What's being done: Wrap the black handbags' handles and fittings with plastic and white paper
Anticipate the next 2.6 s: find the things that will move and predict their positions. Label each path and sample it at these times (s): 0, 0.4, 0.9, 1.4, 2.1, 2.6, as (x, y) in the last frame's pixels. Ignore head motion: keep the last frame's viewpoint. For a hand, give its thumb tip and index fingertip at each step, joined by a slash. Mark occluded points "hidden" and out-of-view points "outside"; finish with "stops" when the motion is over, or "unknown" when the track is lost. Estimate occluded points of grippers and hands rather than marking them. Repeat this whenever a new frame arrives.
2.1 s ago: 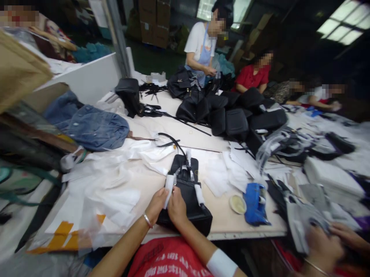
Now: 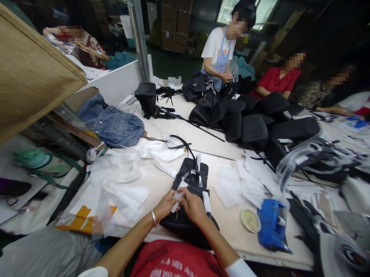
black handbag with straps: (190, 205) (189, 201) (189, 197) (195, 190) (195, 173) (191, 182)
white paper wrap: (179, 197) (178, 197) (171, 201) (180, 206) (188, 204) (188, 204)
left hand: (181, 198)/(180, 197) (180, 193)/(179, 197) (175, 189)/(178, 194) (180, 191)/(181, 196) (169, 161)/(170, 156) (182, 174)/(183, 178)
right hand: (182, 200)/(178, 194) (182, 195)/(184, 188) (183, 195)/(182, 186) (211, 197)/(211, 194) (189, 148)/(185, 144) (204, 156)/(197, 152)

